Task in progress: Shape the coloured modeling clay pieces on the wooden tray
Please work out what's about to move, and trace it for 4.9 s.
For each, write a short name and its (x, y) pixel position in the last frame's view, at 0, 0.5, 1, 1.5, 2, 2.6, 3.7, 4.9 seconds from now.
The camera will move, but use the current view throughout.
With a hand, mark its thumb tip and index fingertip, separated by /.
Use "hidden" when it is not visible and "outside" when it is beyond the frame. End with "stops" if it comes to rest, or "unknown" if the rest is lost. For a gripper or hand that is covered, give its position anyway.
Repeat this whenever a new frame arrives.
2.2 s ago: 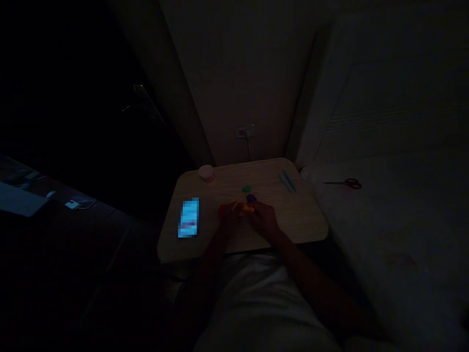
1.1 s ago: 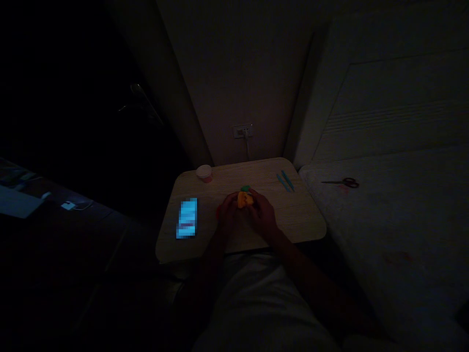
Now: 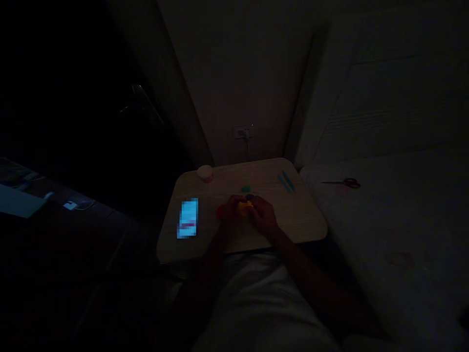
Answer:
orange clay piece: (245, 206) (246, 209) (247, 212) (247, 208) (245, 207) (242, 206) (245, 204) (253, 197)
right hand: (246, 207)/(244, 209) (245, 213)/(243, 209) (247, 209)/(242, 210) (250, 206)/(246, 201) (250, 210)/(249, 202) (248, 206)/(243, 201) (253, 203)/(251, 204) (262, 175)/(260, 195)

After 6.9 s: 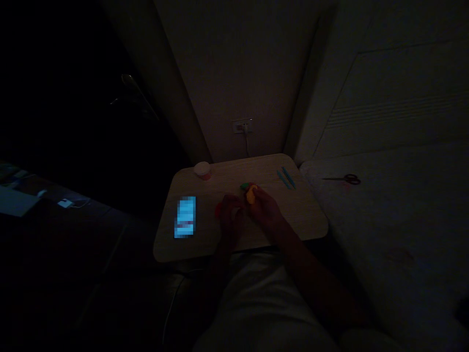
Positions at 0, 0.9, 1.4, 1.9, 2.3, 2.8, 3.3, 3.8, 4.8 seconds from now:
orange clay piece: (251, 195) (263, 209) (245, 196) (235, 203) (225, 210) (231, 204) (268, 196) (263, 203) (239, 203)
left hand: (243, 207)/(244, 211) (246, 209)/(247, 216) (247, 206)/(240, 196) (229, 196)/(228, 193) (206, 191)/(222, 210) (213, 192)/(232, 202) (239, 195)/(241, 197) (239, 197)/(241, 204) (247, 203)/(246, 195)
right hand: (252, 190)/(253, 185) (268, 179)/(268, 201) (252, 186)/(248, 188) (244, 196)/(241, 197) (249, 194)/(248, 196) (232, 212)/(227, 201) (258, 188)/(262, 197) (273, 178)/(267, 203) (250, 192)/(246, 199)

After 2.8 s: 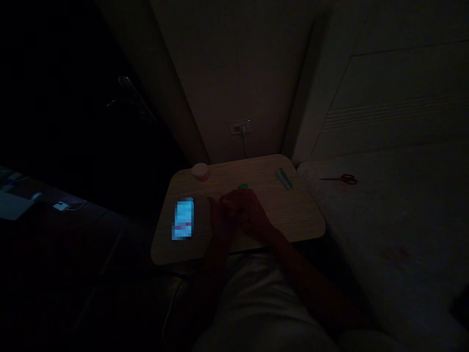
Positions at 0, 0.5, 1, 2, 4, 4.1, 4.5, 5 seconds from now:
orange clay piece: (229, 205) (266, 197) (260, 203) (237, 204) hidden hidden hidden hidden
left hand: (210, 193)/(230, 203) (236, 196)/(239, 198) (237, 198)/(239, 205) (245, 204)/(244, 196) unknown
right hand: (230, 213)/(225, 202) (256, 189)/(260, 198) (271, 179)/(264, 203) (248, 192)/(244, 200) (199, 245)/(196, 197) (202, 235)/(199, 189) (224, 210)/(210, 192) (196, 236)/(188, 194)

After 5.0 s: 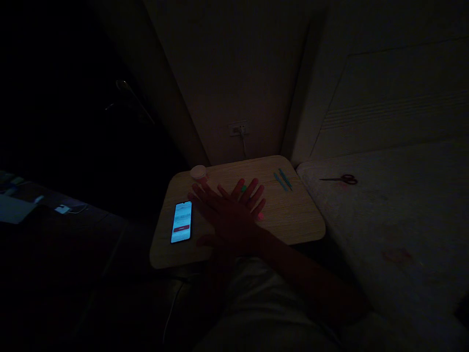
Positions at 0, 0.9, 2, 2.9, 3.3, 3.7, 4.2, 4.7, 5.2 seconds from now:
orange clay piece: hidden (251, 204) (238, 207) (254, 206) (244, 199) (236, 194) (229, 189) (233, 190) (235, 189)
left hand: (219, 195)/(244, 179) (207, 198)/(218, 192) (242, 210)/(244, 201) (256, 219)/(252, 195) (233, 203)/(238, 199) (203, 185)/(213, 209) (233, 188)/(229, 186) (229, 196)/(235, 183) (236, 191)/(236, 185)
right hand: (194, 241)/(184, 198) (258, 181)/(253, 209) (242, 205)/(233, 207) (254, 189)/(252, 205) (261, 190)/(226, 203) (284, 178)/(265, 190) (263, 193)/(262, 198) (240, 190)/(238, 187) (244, 182)/(244, 186)

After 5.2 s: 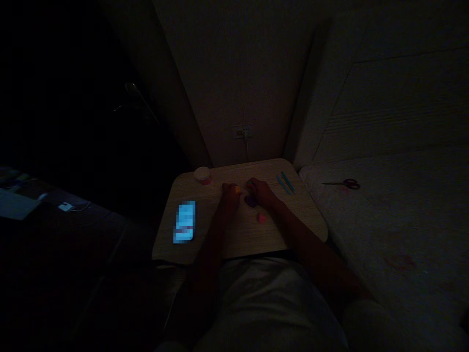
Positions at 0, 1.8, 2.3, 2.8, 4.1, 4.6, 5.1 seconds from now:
red clay piece: hidden (217, 210) (224, 207) (228, 200) (221, 210) (224, 203) (226, 199)
purple clay piece: (250, 201) (261, 197) (262, 195) (263, 193) (268, 205) (260, 202) (260, 197)
left hand: (239, 193)/(239, 187) (207, 189)/(211, 212) (219, 190)/(224, 199) (232, 198)/(228, 193) (206, 192)/(215, 210) (231, 201)/(220, 200) (228, 195)/(227, 199)
right hand: (247, 184)/(246, 188) (261, 183)/(262, 199) unknown

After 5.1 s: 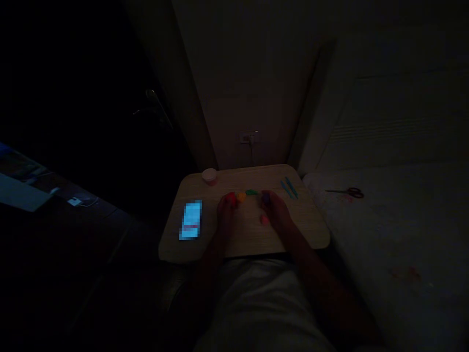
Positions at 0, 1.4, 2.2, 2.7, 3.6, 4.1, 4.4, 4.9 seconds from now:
red clay piece: (232, 199) (228, 204) (240, 203) (242, 202) (234, 200) (233, 207) (230, 205) (229, 205)
purple clay piece: (265, 198) (277, 211) (266, 210) (273, 204) (272, 200) stops
pink clay piece: (264, 219) (264, 216) (256, 210) (253, 211) stops
left hand: (234, 196)/(232, 199) (230, 195)/(230, 205) (250, 208)/(246, 203) (246, 202)/(248, 201) (231, 197)/(235, 193) (236, 198)/(239, 201) (231, 200)/(235, 205) (232, 203)/(230, 195)
right hand: (269, 194)/(265, 194) (269, 215)/(269, 208) (261, 216)/(259, 210) (266, 207)/(268, 200) (278, 194)/(270, 205) (270, 202)/(268, 202) (269, 201)/(271, 210) (268, 201)/(270, 199)

